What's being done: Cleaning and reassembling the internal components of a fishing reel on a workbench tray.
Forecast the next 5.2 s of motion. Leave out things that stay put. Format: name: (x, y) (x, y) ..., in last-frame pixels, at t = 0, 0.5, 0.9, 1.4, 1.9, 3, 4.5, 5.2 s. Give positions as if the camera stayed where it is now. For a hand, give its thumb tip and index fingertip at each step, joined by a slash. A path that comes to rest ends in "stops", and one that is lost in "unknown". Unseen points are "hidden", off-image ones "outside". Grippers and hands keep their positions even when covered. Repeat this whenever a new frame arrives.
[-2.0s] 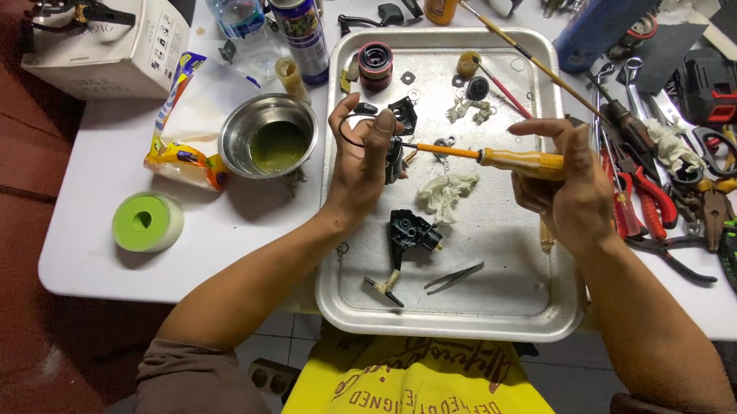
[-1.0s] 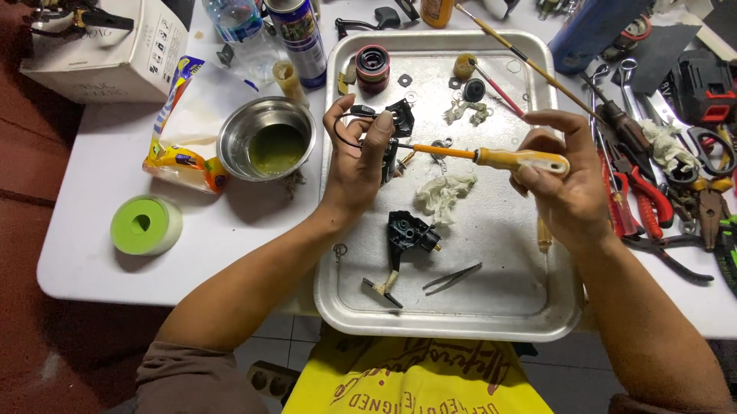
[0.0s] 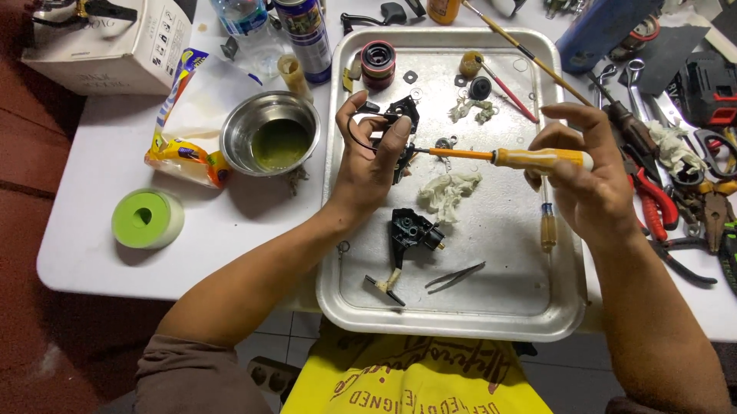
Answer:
black reel rotor with bail wire: (397, 153) (395, 152) (397, 153) (397, 152) (395, 153) (392, 151) (405, 165) (406, 167)
orange and yellow screwdriver: (502, 158) (494, 155) (501, 158) (503, 157) (497, 162) (491, 159) (489, 206) (483, 206)
left hand: (401, 126)/(370, 95) (396, 122)/(368, 95) (401, 126)/(372, 97) (399, 127)/(371, 94) (395, 125)/(371, 95) (388, 117)/(371, 105) (447, 169)/(398, 119) (440, 168)/(397, 119)
right hand: (558, 165)/(550, 115) (535, 169)/(549, 108) (567, 164)/(543, 117) (550, 172)/(562, 112) (551, 162)/(539, 130) (539, 170)/(534, 126) (448, 191)/(445, 180) (444, 188)/(440, 187)

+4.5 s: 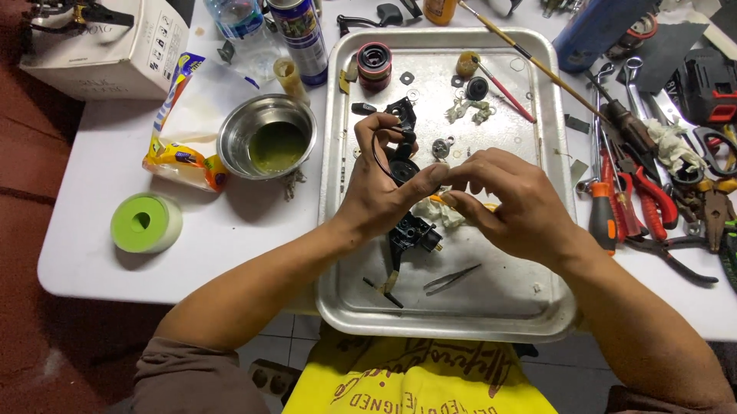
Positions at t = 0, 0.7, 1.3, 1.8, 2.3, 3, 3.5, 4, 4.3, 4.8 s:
black reel rotor with bail wire: (402, 167) (403, 168) (403, 170) (394, 162) (387, 161) (379, 162) (394, 173) (397, 192) stops
orange and yellow screwdriver: (486, 207) (479, 207) (460, 204) hidden hidden hidden (457, 205) stops
left hand: (444, 171)/(394, 121) (437, 169)/(394, 121) (413, 146)/(393, 122) (422, 159)/(389, 119) (411, 153)/(375, 112) (382, 176)/(358, 111) (363, 129)/(410, 102) (345, 144)/(444, 120) stops
right hand: (445, 192)/(442, 182) (441, 190)/(436, 188) (469, 184)/(472, 178) (424, 185)/(419, 174) (427, 185)/(415, 177) (407, 213)/(396, 205) (533, 120)/(536, 111) (517, 150)/(524, 134) (518, 146)/(527, 133) (538, 140)/(535, 127)

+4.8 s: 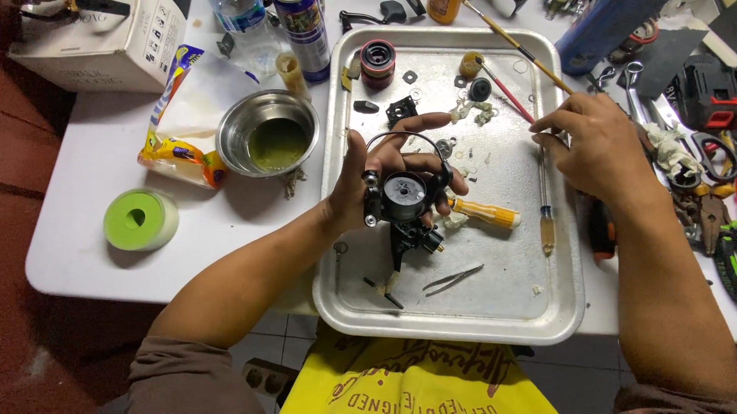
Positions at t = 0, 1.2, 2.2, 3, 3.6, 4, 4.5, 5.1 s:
black reel rotor with bail wire: (403, 192) (386, 170) (395, 179) (389, 174) stops
small red-handled brush: (508, 95) (539, 54) (503, 66) (440, 162) (431, 172) (432, 190) (427, 200) (605, 123)
left hand: (350, 137)/(448, 121) (321, 112)/(427, 97) (333, 121)/(435, 107) (332, 128)/(416, 94) (334, 129)/(420, 94) (335, 129)/(420, 95) (337, 126)/(419, 93) (333, 122)/(416, 91)
right hand: (538, 142)/(536, 129) (520, 64)/(528, 31) (493, 71)/(491, 58) (429, 170)/(417, 166) (417, 180)/(406, 178) (413, 203)/(406, 197) (414, 206)/(403, 206) (560, 114)/(522, 141)

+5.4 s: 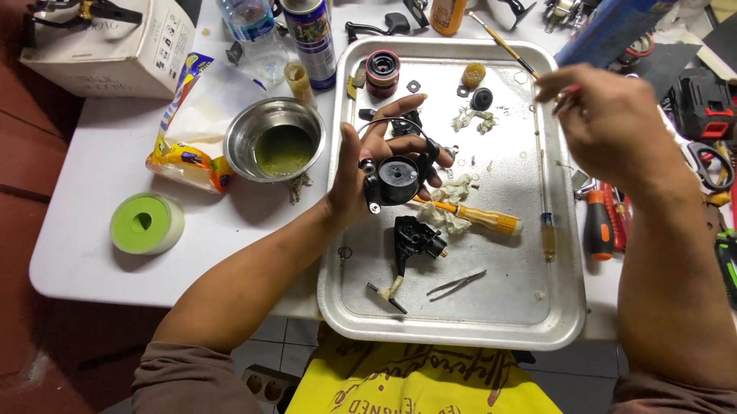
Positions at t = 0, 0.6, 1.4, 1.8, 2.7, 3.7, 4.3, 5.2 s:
small red-handled brush: (569, 91) (524, 141) (524, 141) (521, 141) (506, 136) (427, 207) (430, 205) (504, 150)
left hand: (344, 131)/(423, 100) (344, 129)/(423, 101) (345, 130)/(424, 102) (344, 130)/(423, 101) (367, 145)/(403, 128) (385, 154)/(399, 124) (381, 149)/(409, 127) (365, 113)/(429, 148)
right hand: (563, 97)/(539, 85) (532, 164)/(545, 158) (529, 168)/(541, 152) (535, 167)/(528, 144) (495, 140)/(502, 130) (412, 182)/(416, 168) (407, 179)/(418, 169) (515, 171)/(528, 164)

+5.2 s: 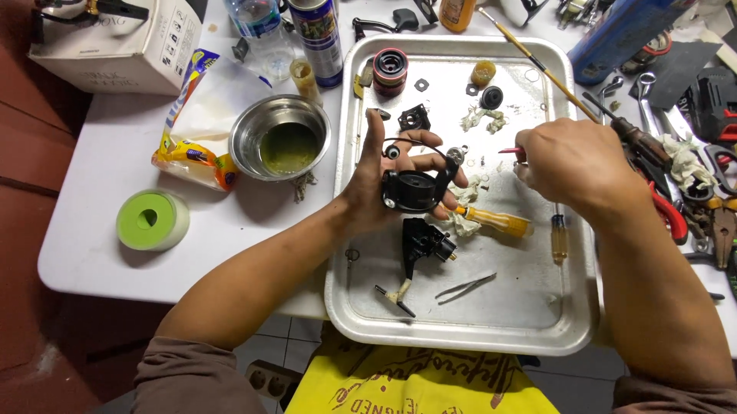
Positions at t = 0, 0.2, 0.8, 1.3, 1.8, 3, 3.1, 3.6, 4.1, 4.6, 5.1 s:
small red-handled brush: (514, 151) (516, 151) (516, 152) (481, 184) (484, 176) (456, 203) (453, 206) (454, 205) (508, 163) (511, 158) (492, 185)
left hand: (372, 112)/(437, 148) (375, 116)/(442, 154) (380, 121)/(442, 157) (377, 132)/(434, 142) (379, 130)/(434, 147) (407, 152)/(414, 131) (409, 153)/(415, 133) (410, 154)/(412, 131) (377, 119)/(427, 142) (375, 121)/(443, 153) (403, 145)/(438, 152)
right hand: (525, 173)/(538, 165) (526, 171)/(545, 171) (521, 176)/(538, 164) (446, 179)/(457, 164) (479, 189)/(491, 173) (432, 178)/(441, 169) (434, 180)/(441, 171) (441, 184)/(443, 171) (501, 170)/(508, 165) (512, 180)/(520, 172) (487, 214)/(493, 199)

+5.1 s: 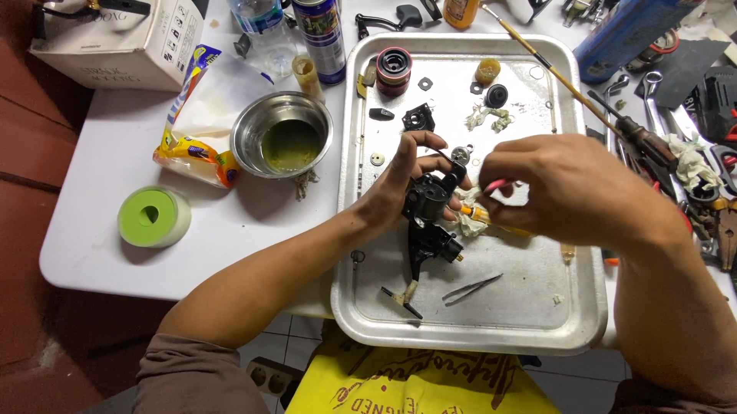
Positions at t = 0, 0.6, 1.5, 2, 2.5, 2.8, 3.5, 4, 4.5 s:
black reel rotor with bail wire: (430, 193) (428, 194) (422, 181) stops
small red-handled brush: (496, 185) (473, 194) (518, 161) (501, 155) (467, 187) (453, 205) (474, 182) (540, 138) (534, 139)
left hand: (408, 143)/(442, 151) (420, 156)/(441, 147) (405, 139)/(419, 136) (410, 143)/(419, 134) (400, 136)/(417, 131) (392, 134)/(415, 129) (396, 134)/(409, 127) (392, 132)/(418, 131) (392, 135)/(417, 132)
right hand: (492, 214)/(498, 199) (448, 199)/(449, 188) (518, 183)/(537, 175) (495, 185)/(494, 163) (432, 178)/(440, 166) (426, 175)/(434, 168) (435, 169)/(451, 153) (537, 165)/(544, 148) (539, 161)/(556, 156)

